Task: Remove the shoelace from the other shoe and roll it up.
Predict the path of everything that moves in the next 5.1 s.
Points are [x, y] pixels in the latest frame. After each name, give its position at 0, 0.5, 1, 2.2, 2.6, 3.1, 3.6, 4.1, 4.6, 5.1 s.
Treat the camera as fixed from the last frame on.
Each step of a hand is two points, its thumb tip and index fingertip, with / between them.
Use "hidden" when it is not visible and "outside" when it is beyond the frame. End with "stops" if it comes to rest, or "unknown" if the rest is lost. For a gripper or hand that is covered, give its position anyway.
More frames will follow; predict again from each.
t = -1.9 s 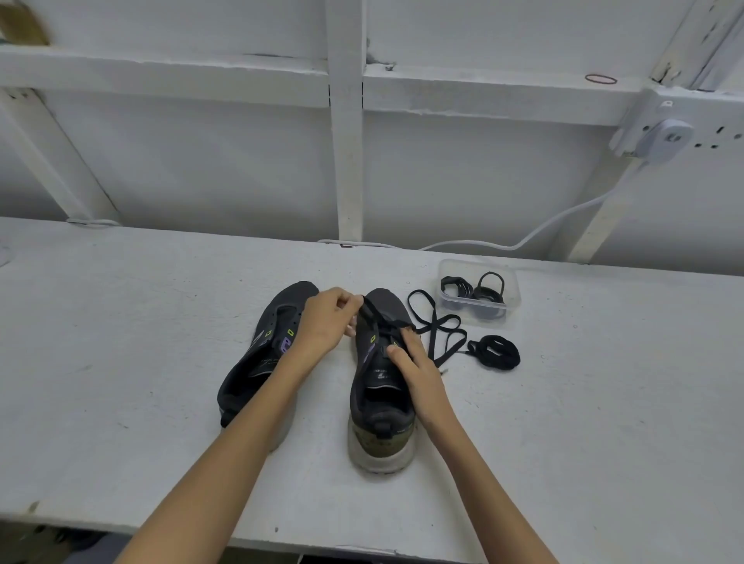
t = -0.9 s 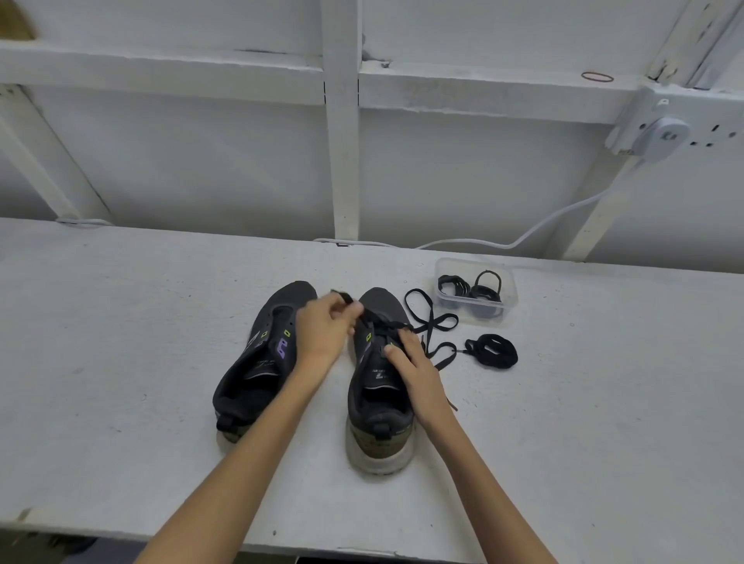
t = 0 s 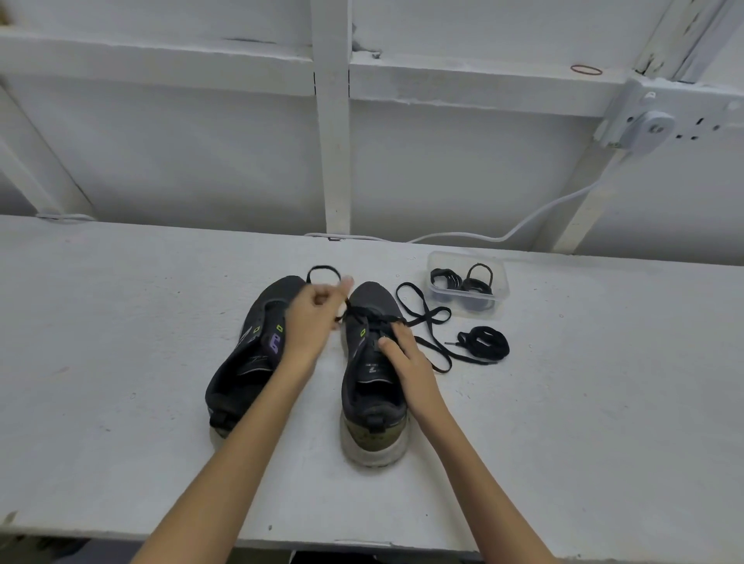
black flat shoelace: [389, 319] [380, 317] [374, 315] [360, 309] [357, 308] [349, 308] [347, 310] [365, 313] [363, 313] [364, 306]
left hand: [347, 279]/[340, 294] [315, 254]/[313, 273] [305, 256]/[307, 264] [354, 317]/[358, 320] [347, 314]/[348, 318] [339, 316]/[339, 320] [326, 309]/[327, 318] [363, 324]/[343, 303] [386, 334]/[355, 304] [382, 337]/[353, 307]
right hand: [375, 336]/[380, 319] [376, 338]/[380, 320] [377, 338]/[382, 317] [371, 321]/[370, 321] [367, 327]/[364, 330] [363, 324]/[355, 316] [360, 322]/[355, 320] [387, 320]/[388, 322] [382, 318]/[381, 318] [378, 303]/[384, 303]

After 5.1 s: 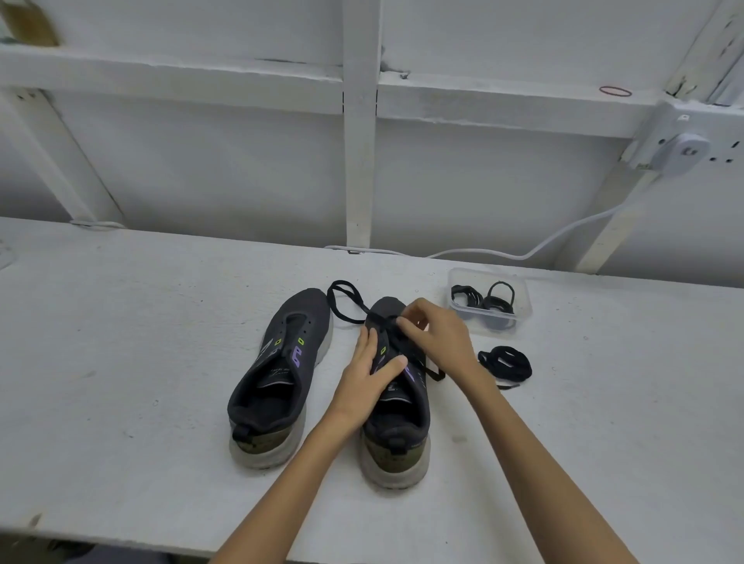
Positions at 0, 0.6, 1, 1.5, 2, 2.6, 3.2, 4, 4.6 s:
black flat shoelace: [385, 322] [397, 325] [405, 325] [410, 322] [414, 323] [424, 319] [429, 320] [425, 309] [427, 309]
right hand: [400, 319]/[405, 319] [406, 311]/[409, 316] [414, 301]/[416, 307] [420, 306]/[425, 313] [426, 302]/[429, 308] [441, 288]/[442, 290] [442, 280]/[447, 290] [409, 322]/[420, 332] [407, 324]/[421, 333]

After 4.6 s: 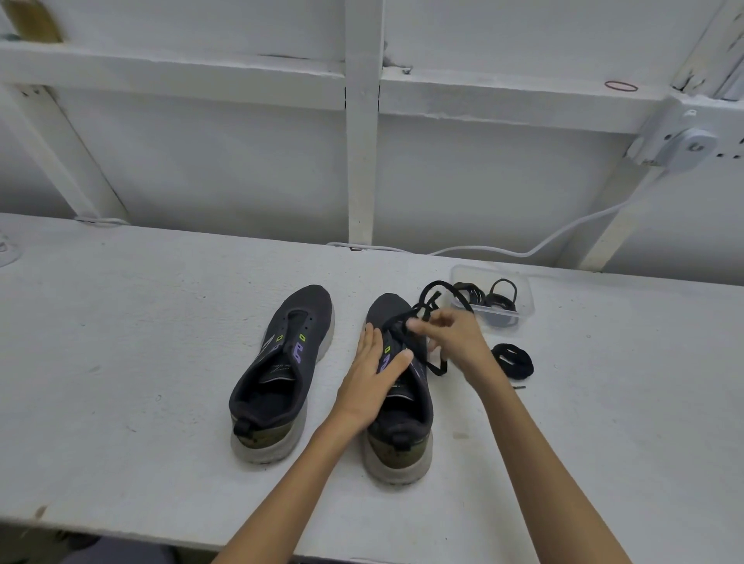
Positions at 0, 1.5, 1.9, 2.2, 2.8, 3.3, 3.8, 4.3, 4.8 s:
black flat shoelace: [428, 306] [435, 306] [439, 308] [437, 307] [442, 309] [445, 313] [438, 311] [438, 309] [434, 306]
left hand: [409, 351]/[379, 322] [410, 350]/[380, 321] [389, 312]/[386, 308] [397, 325]/[404, 328] [381, 328]/[382, 321] [375, 302]/[375, 303] [386, 320]/[366, 315] [375, 307]/[373, 314] [386, 317]/[373, 322]
right hand: [408, 321]/[422, 330] [415, 326]/[416, 331] [414, 328]/[416, 334] [417, 326]/[421, 334] [427, 320]/[426, 338] [386, 344]/[403, 314] stops

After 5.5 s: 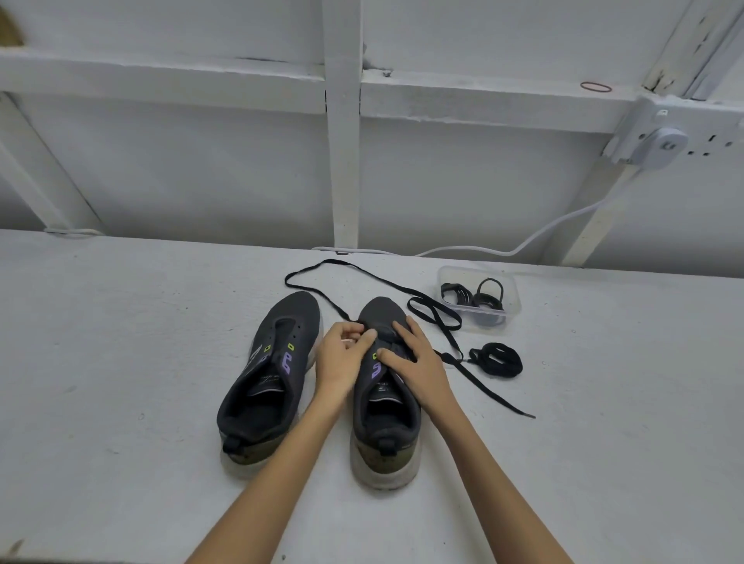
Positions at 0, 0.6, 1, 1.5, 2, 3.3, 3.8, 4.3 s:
black flat shoelace: [416, 302] [405, 291] [371, 279] [385, 282] [386, 282] [386, 280] [373, 291] [369, 300]
left hand: [373, 329]/[363, 329] [371, 318]/[359, 325] [309, 272]/[310, 277] [349, 295]/[349, 293] [374, 329]/[362, 336] [352, 321]/[353, 324] [386, 315]/[394, 330] [377, 267]/[399, 260]
right hand: [377, 350]/[390, 317] [377, 350]/[390, 317] [377, 350]/[391, 318] [377, 350]/[391, 319] [384, 339]/[392, 316] [363, 337]/[374, 329] [390, 274]/[387, 274] [385, 343]/[385, 342]

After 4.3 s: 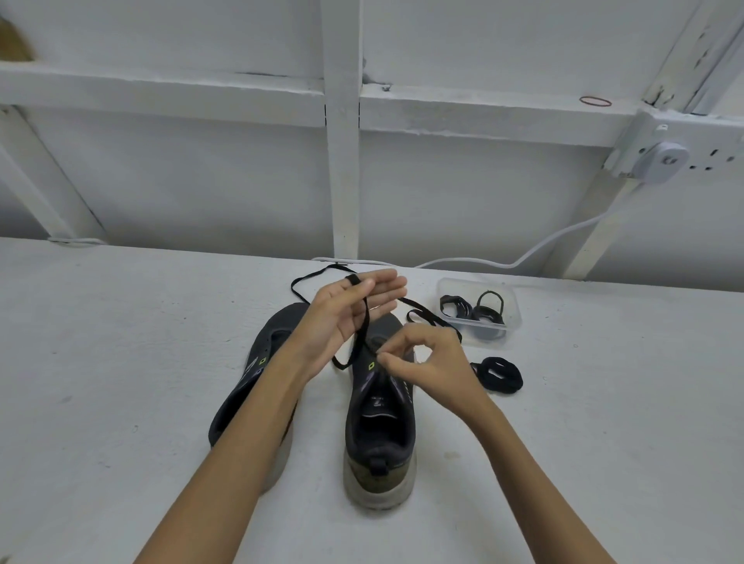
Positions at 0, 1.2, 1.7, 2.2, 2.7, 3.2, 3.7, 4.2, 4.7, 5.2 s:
black flat shoelace: [365, 314] [362, 308] [373, 341] [362, 326] [380, 359] [385, 341] [378, 352] [384, 359] [375, 336] [364, 351]
left hand: [373, 281]/[396, 274] [365, 259]/[404, 286] [381, 315]/[413, 350] [358, 298]/[399, 308] [390, 329]/[421, 366] [388, 309]/[433, 340] [379, 319]/[409, 344] [393, 326]/[432, 364] [376, 304]/[425, 324] [363, 322]/[400, 344]
right hand: [381, 358]/[380, 357] [368, 343]/[364, 358] [380, 324]/[403, 333] [369, 352]/[367, 371] [382, 311]/[416, 325] [400, 358]/[397, 373] [391, 338]/[393, 351] [391, 319]/[422, 335] [367, 386]/[368, 408] [373, 359]/[374, 385]

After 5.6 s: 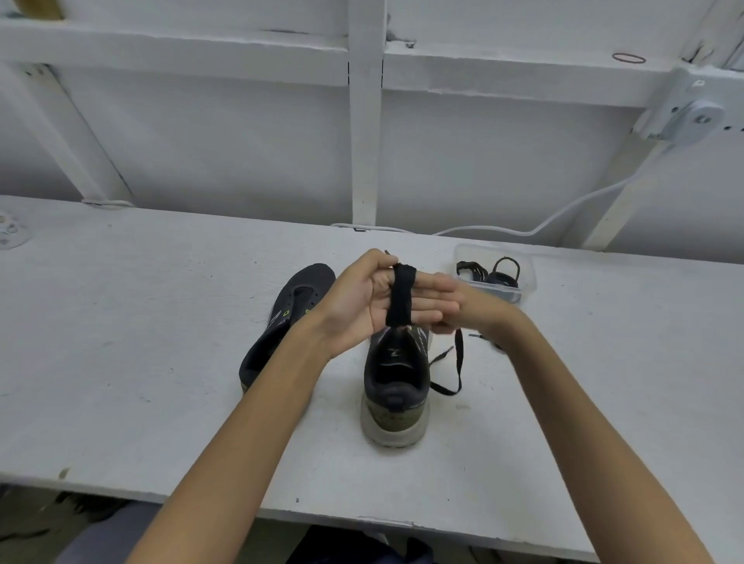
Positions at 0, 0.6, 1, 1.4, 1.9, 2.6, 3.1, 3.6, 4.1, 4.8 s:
black flat shoelace: [401, 295] [396, 281] [413, 319] [403, 296] [414, 287] [409, 302] [406, 307] [409, 304] [404, 302] [388, 291]
left hand: [397, 261]/[452, 292] [392, 248]/[443, 272] [421, 286]/[461, 329] [397, 269]/[436, 289] [407, 261]/[459, 274] [405, 281]/[450, 295] [401, 283]/[446, 300] [402, 286]/[436, 285] [401, 285]/[436, 285] [382, 277]/[417, 281]
right hand: [423, 318]/[422, 319] [387, 321]/[385, 349] [417, 283]/[431, 296] [415, 305]/[413, 312] [432, 297]/[433, 295] [407, 321]/[398, 321] [392, 318]/[392, 311] [404, 323]/[425, 310] [405, 324]/[408, 315] [389, 317]/[380, 311]

